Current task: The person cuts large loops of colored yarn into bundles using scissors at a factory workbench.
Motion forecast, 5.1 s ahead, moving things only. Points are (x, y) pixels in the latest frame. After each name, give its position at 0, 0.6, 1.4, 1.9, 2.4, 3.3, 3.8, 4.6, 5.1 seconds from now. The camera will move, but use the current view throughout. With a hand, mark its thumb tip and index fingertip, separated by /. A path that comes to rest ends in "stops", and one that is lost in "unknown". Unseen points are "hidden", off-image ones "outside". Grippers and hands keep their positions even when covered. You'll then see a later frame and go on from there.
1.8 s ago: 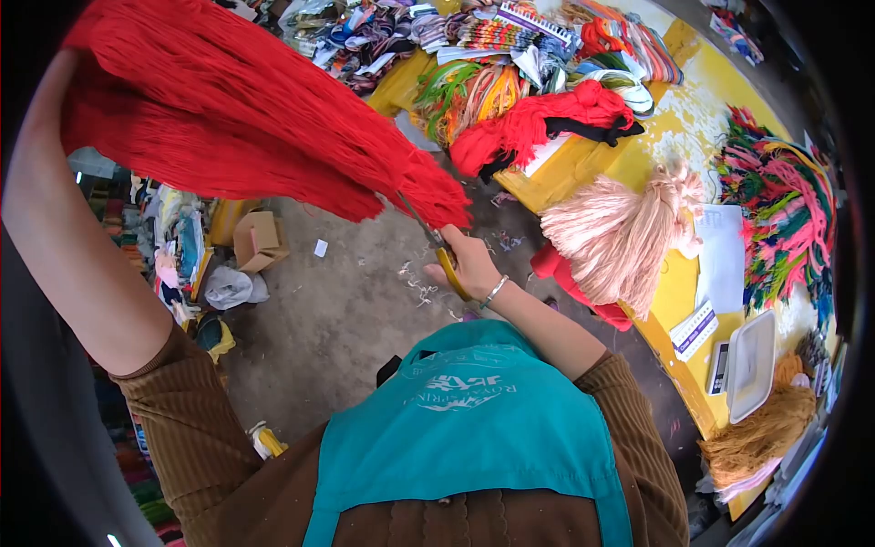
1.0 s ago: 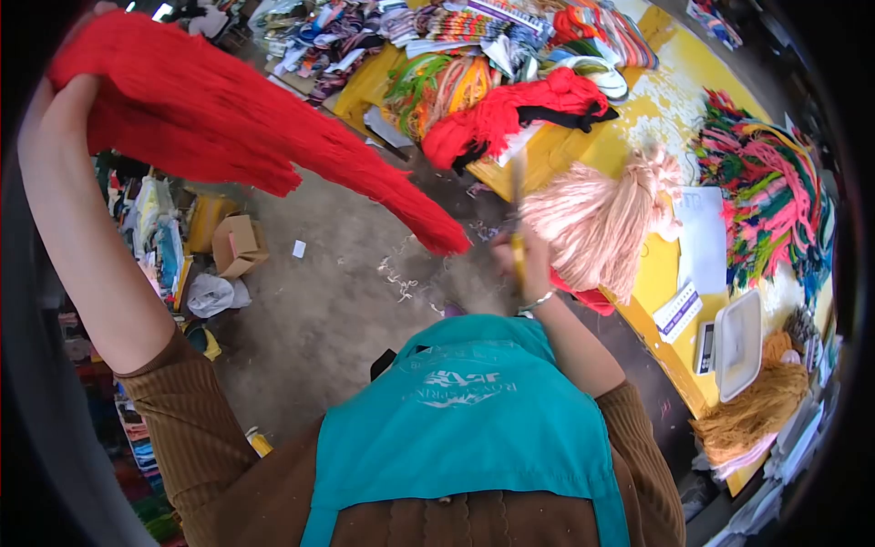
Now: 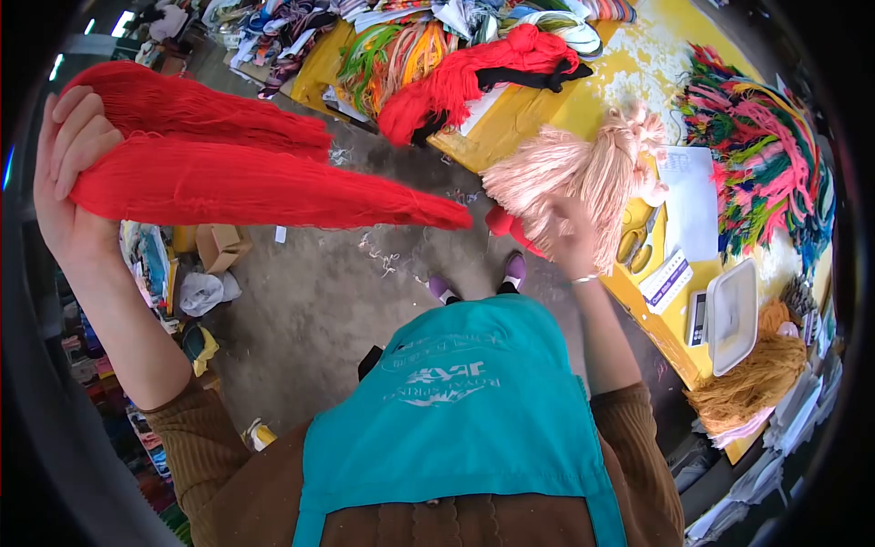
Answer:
cut red yarn bundle: (212, 161) (170, 236) (196, 231) (246, 218) (302, 246) (208, 208) (239, 338) (292, 294) (274, 294)
left hand: (58, 100)/(54, 128) (63, 197)/(68, 238) (125, 196)/(144, 207) (175, 174)/(190, 184) (262, 184)/(274, 201) (154, 218)/(162, 250) (191, 423)/(207, 397) (219, 366)/(257, 328) (237, 337)/(254, 324)
right hand: (551, 216)/(552, 200) (479, 273)/(484, 261) (272, 278)/(281, 273) (341, 285)/(343, 279) (342, 326)/(346, 322) (461, 253)/(473, 254) (317, 245)/(290, 243) (415, 247)/(415, 254) (441, 228)/(455, 233)

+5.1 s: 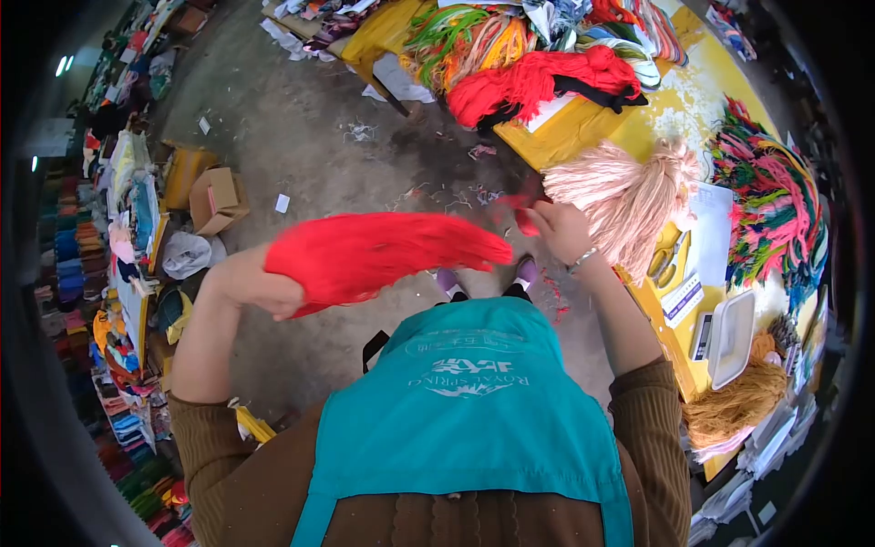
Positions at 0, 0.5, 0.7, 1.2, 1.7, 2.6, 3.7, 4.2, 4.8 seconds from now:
cut red yarn bundle: (369, 250) (307, 241) (274, 203) (342, 259) (328, 254) (495, 142) (546, 141) (625, 166) (651, 179)
left hand: (310, 302)/(326, 287) (220, 183)/(262, 169) (172, 160)/(187, 143) (350, 224)/(358, 219) (244, 187)/(437, 236) (620, 192)/(608, 187) (587, 79)/(604, 63) (649, 136)/(673, 132) (692, 164)/(711, 165)
right hand: (531, 214)/(540, 222) (369, 255)/(359, 187) (332, 323)/(320, 291) (332, 294)/(341, 285) (442, 277)/(433, 258) (592, 140)/(584, 104) (600, 148)/(588, 164) (692, 178)/(702, 182) (688, 165)/(686, 163)

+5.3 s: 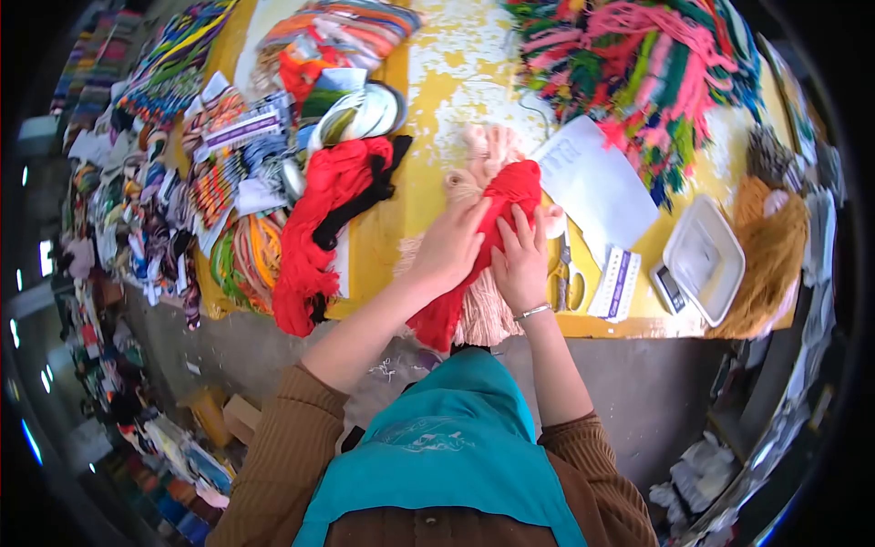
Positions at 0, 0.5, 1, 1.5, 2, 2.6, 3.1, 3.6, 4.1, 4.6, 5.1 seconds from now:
cut red yarn bundle: (485, 239) (466, 236) stops
knotted red yarn skein: (321, 198) (330, 181) (231, 320) (320, 314) (390, 282) (417, 218) stops
large red yarn loop: (304, 260) (304, 260) (344, 185) (310, 230) (270, 273) (246, 338) (213, 383) (213, 356) (207, 374) (244, 325) (306, 363)
left hand: (483, 238)/(485, 203) (318, 178)/(304, 178) (184, 351)/(180, 326) (286, 360)/(280, 320) (422, 305)/(422, 273) (181, 371)/(171, 359) (209, 442)/(201, 390) (127, 449)/(130, 417) (92, 506)/(66, 471) (244, 439)/(241, 412) (315, 430)/(310, 416)
right hand: (500, 250)/(504, 221) (529, 282)/(526, 265) (344, 181)/(335, 172) (274, 194)/(266, 179) (187, 296)/(182, 269) (148, 452)/(146, 438) (160, 332)/(153, 302) (270, 369)/(271, 358) (287, 343)/(280, 328) (192, 421)/(177, 372) (253, 471)/(237, 453)

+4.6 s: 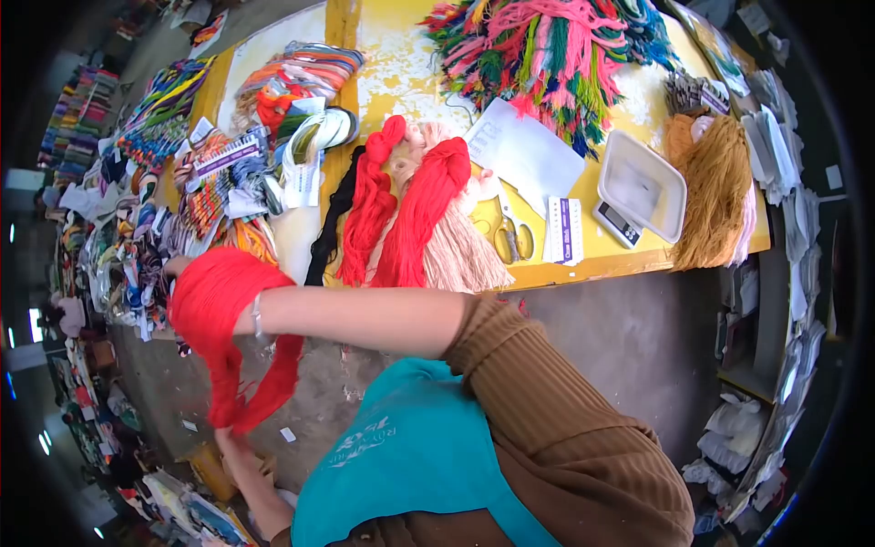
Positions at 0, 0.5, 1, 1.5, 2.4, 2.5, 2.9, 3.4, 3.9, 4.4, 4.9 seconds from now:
large red yarn loop: (232, 328) (283, 396) (289, 421) (284, 428) (304, 385) (304, 384) (257, 410) (235, 406) (244, 402) (339, 503) (362, 430)
left hand: (228, 420)/(228, 398) (298, 402)/(293, 389) (240, 478)/(216, 472) (230, 462)/(200, 457) (244, 470)/(223, 462) (229, 474)/(209, 464) (176, 485)/(139, 475) (149, 477)/(115, 460) (192, 479)/(180, 466) outside (327, 462)/(352, 474)
right hand: (176, 315)/(172, 275) (231, 432)/(216, 412) (313, 350)/(286, 327) (270, 372)/(249, 351) (318, 293)/(293, 259) (323, 299)/(294, 266) (307, 276)/(286, 231) (308, 258)/(274, 214) (325, 257)/(304, 242) (398, 366)/(398, 372) (507, 239)/(520, 233)

